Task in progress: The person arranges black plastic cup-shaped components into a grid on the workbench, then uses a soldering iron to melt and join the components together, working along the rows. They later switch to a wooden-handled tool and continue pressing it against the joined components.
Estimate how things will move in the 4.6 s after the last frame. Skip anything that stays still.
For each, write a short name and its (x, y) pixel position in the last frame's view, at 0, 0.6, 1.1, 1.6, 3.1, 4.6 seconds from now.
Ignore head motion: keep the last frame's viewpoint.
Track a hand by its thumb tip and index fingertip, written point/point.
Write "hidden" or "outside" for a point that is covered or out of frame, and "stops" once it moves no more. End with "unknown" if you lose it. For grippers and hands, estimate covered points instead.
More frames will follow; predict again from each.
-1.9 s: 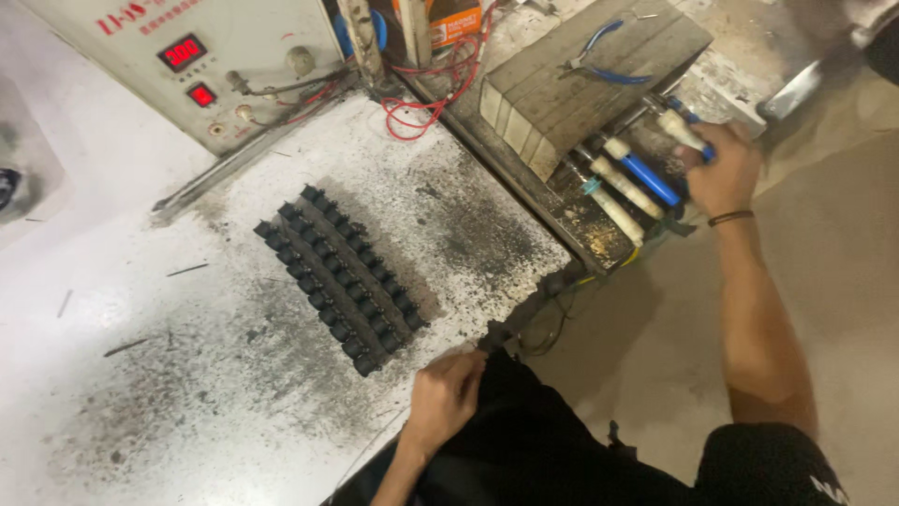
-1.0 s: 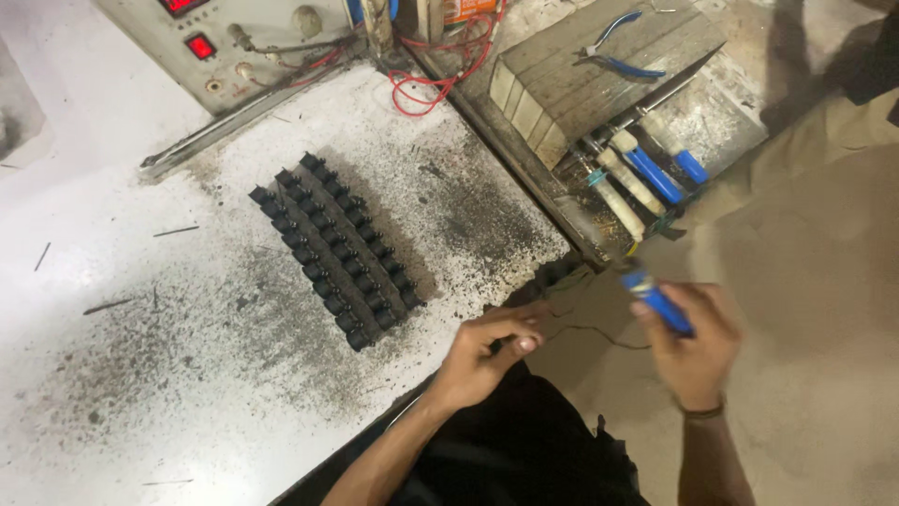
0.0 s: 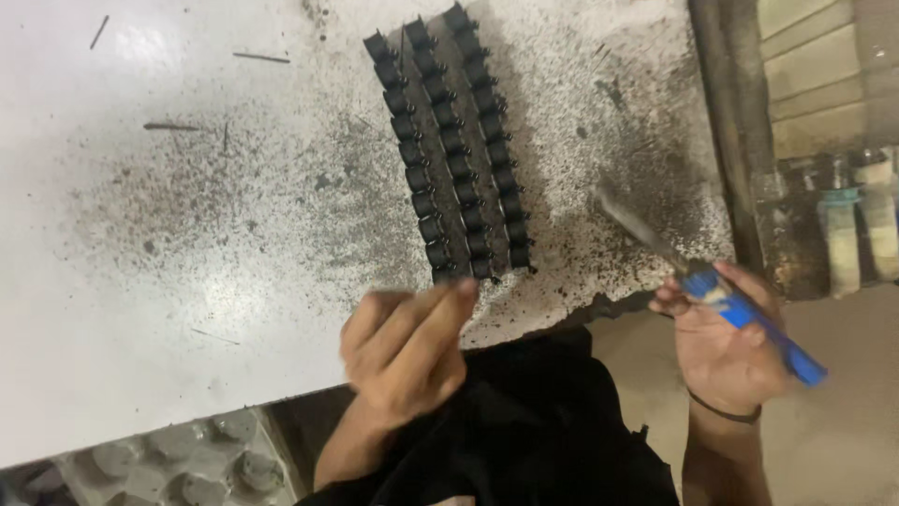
blue-handled soldering iron: (709, 290) (682, 348) (658, 367) (657, 369) (675, 370) (682, 304)
thin solder wire: hidden (389, 347) (403, 342) (409, 336) (409, 342) hidden
left hand: (450, 302)/(469, 283) (492, 301)/(503, 273) (508, 310)/(519, 277) (518, 308)/(526, 275) (515, 302)/(521, 275) (504, 245)/(512, 220)
right hand: (762, 329)/(717, 270) (692, 372)/(692, 331) (653, 377)/(665, 346) (648, 376)/(666, 342) (675, 375)/(686, 345) (688, 310)/(694, 284)

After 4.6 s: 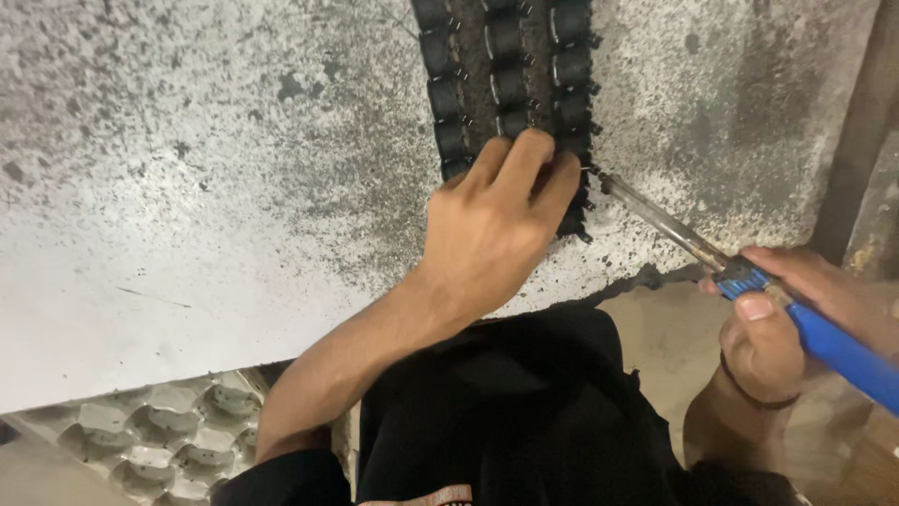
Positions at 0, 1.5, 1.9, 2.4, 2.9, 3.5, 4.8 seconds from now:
blue-handled soldering iron: (744, 281) (739, 232) (778, 206) (740, 209) (783, 167) (750, 155) (839, 54)
thin solder wire: hidden hidden (402, 333) (429, 321) (398, 324) (419, 317) (386, 321)
left hand: (546, 193)/(564, 161) (564, 157)/(583, 123) (549, 73)/(576, 30) (565, 134)/(575, 102) (550, 40)/outside (571, 86)/(581, 59) outside
right hand: (751, 289)/(762, 256) (738, 274)/(756, 250) (793, 220)/(851, 186) (726, 221)/(757, 179) (803, 178)/(840, 139) (745, 187)/(769, 141) (883, 36)/(852, 18)

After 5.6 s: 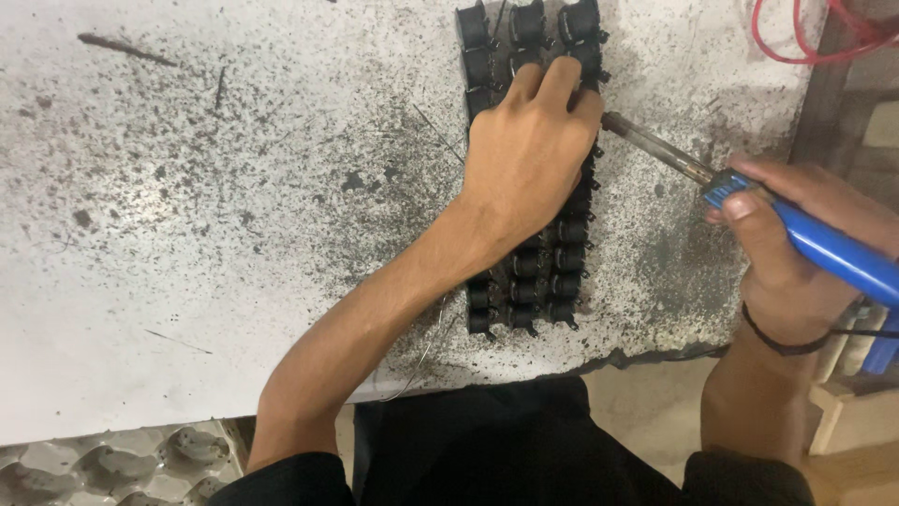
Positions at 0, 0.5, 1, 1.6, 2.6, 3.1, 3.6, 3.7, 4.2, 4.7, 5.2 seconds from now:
blue-handled soldering iron: (732, 193) (767, 178) (741, 144) (739, 126) (751, 91) (749, 86) (803, 75) (759, 99) (702, 87) (689, 87) (685, 86)
thin solder wire: (428, 344) (461, 325) (442, 320) (471, 288) (440, 287) (440, 288) (444, 293) (421, 299) (426, 285) stops
left hand: (568, 130)/(579, 112) (573, 142)/(599, 107) (558, 87)/(578, 63) (575, 86)/(591, 57) (562, 45)/(576, 31) (569, 41)/(580, 27) (541, 30)/(558, 10) (497, 30)/(518, 11) (506, 52)/(522, 35) (512, 48)/(522, 44) (519, 52)/(527, 37)
right hand: (732, 185)/(744, 170) (774, 180)/(777, 162) (759, 146)/(756, 133) (753, 132)/(765, 116) (765, 92)/(764, 76) (757, 84)/(765, 67) (835, 73)/(831, 48) (788, 87)/(792, 63) (706, 88)/(711, 61) (692, 89)/(699, 56) (687, 82)/(695, 51)

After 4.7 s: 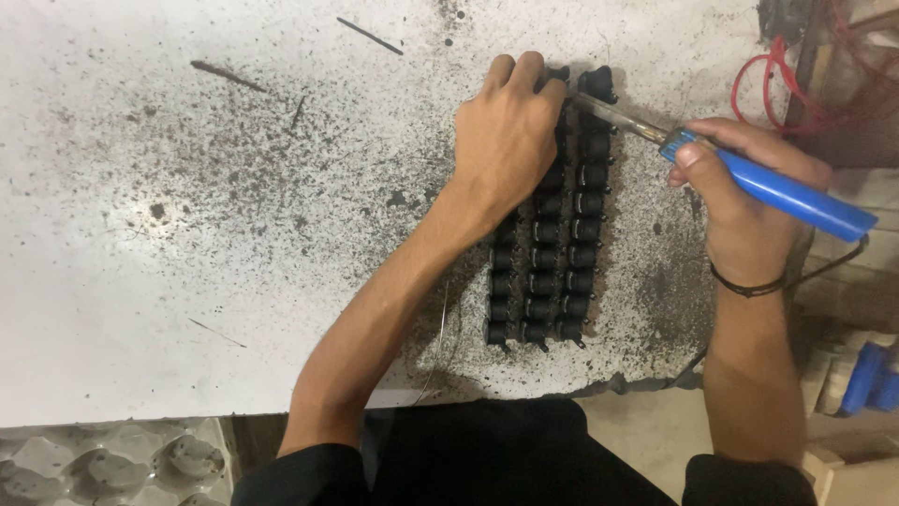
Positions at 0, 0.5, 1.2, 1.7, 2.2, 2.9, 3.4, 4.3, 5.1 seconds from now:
blue-handled soldering iron: (683, 146) (679, 145) (696, 150) (682, 186) (678, 185) (689, 219) (680, 220) (677, 260) (700, 268)
thin solder wire: (445, 302) (446, 304) (437, 307) (434, 325) (434, 327) (412, 373) (411, 379) hidden hidden
left hand: (536, 107)/(545, 104) (541, 110)/(548, 99) (511, 111)/(524, 82) (529, 144)/(544, 130) (541, 143)/(552, 128) (501, 169)/(525, 137) (541, 180)/(553, 160) (523, 209)/(542, 180) (519, 212)/(532, 194)
right hand: (685, 148)/(690, 123) (681, 142)/(687, 119) (708, 157)/(712, 140) (685, 187)/(690, 170) (676, 184)/(687, 160) (701, 217)/(701, 201) (684, 227)/(691, 204) (687, 267)/(687, 253) (717, 278)/(727, 259)

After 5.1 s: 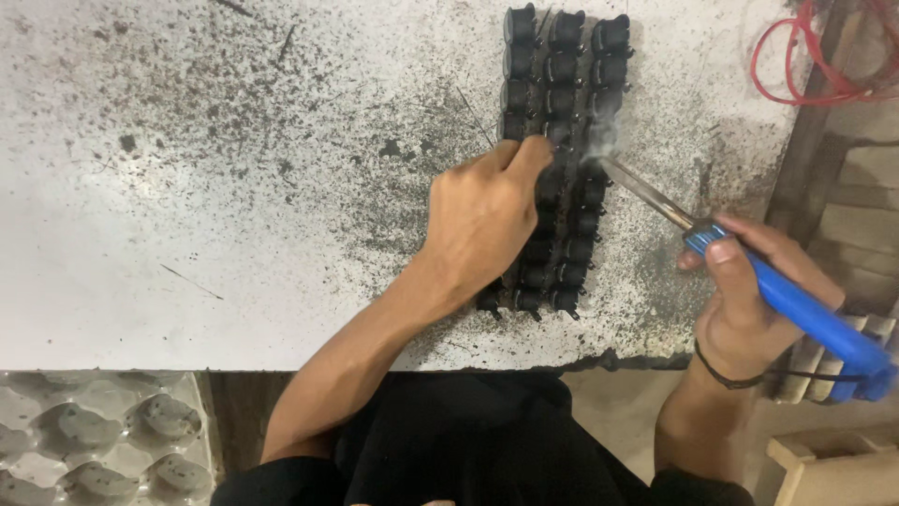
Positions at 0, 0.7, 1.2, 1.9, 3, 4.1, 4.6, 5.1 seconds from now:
blue-handled soldering iron: (707, 239) (672, 271) (679, 265) (654, 298) (641, 331) (647, 358) (655, 353) (642, 387)
left hand: (520, 175)/(536, 156) (528, 201)/(545, 178) (531, 203)/(553, 173) (538, 234)/(545, 214) (537, 266)/(551, 237) (517, 290)/(535, 259) (517, 284)/(536, 257) (507, 311)/(527, 277)
right hand: (725, 249)/(736, 231) (681, 273)/(684, 256) (679, 266)/(699, 248) (649, 299)/(669, 279) (636, 337)/(663, 317) (649, 365)/(666, 343) (658, 363)/(678, 335) (648, 398)/(661, 375)

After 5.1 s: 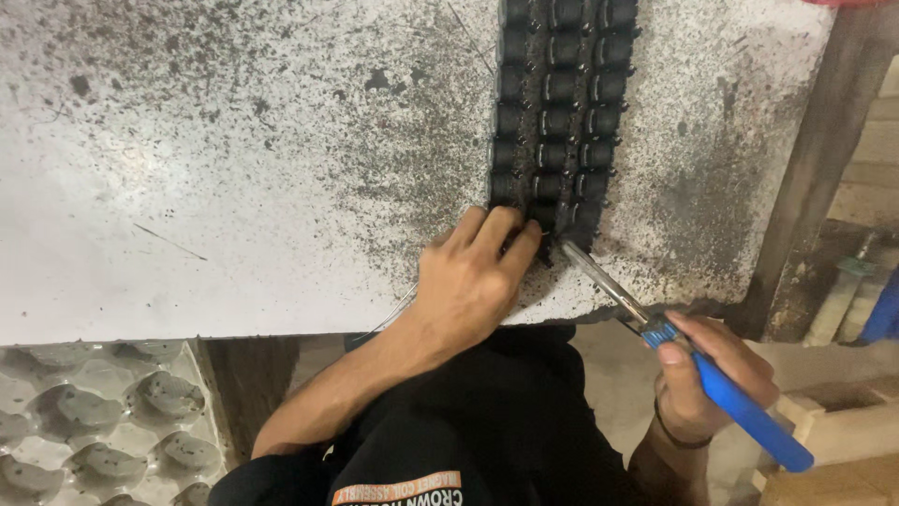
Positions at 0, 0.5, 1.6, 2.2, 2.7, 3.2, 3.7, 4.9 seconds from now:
blue-handled soldering iron: (662, 335) (634, 335) (648, 356) (659, 350) (622, 354) (611, 356) (642, 335) (655, 320)
thin solder wire: (398, 312) (419, 300) (412, 313) (317, 341) (369, 318) (374, 317) (349, 323) hidden
left hand: (515, 260)/(535, 222) (540, 255)/(550, 233) (524, 287)/(539, 259) (441, 292)/(462, 266) (479, 284)/(493, 257) (498, 285)/(509, 261) (460, 267)/(473, 229) (470, 238)/(477, 202)
right hand: (669, 345)/(681, 321) (621, 345)/(651, 316) (646, 361)/(663, 338) (679, 361)/(684, 332) (625, 364)/(638, 339) (609, 364)/(632, 335) (653, 344)/(661, 318) (674, 326)/(679, 301)

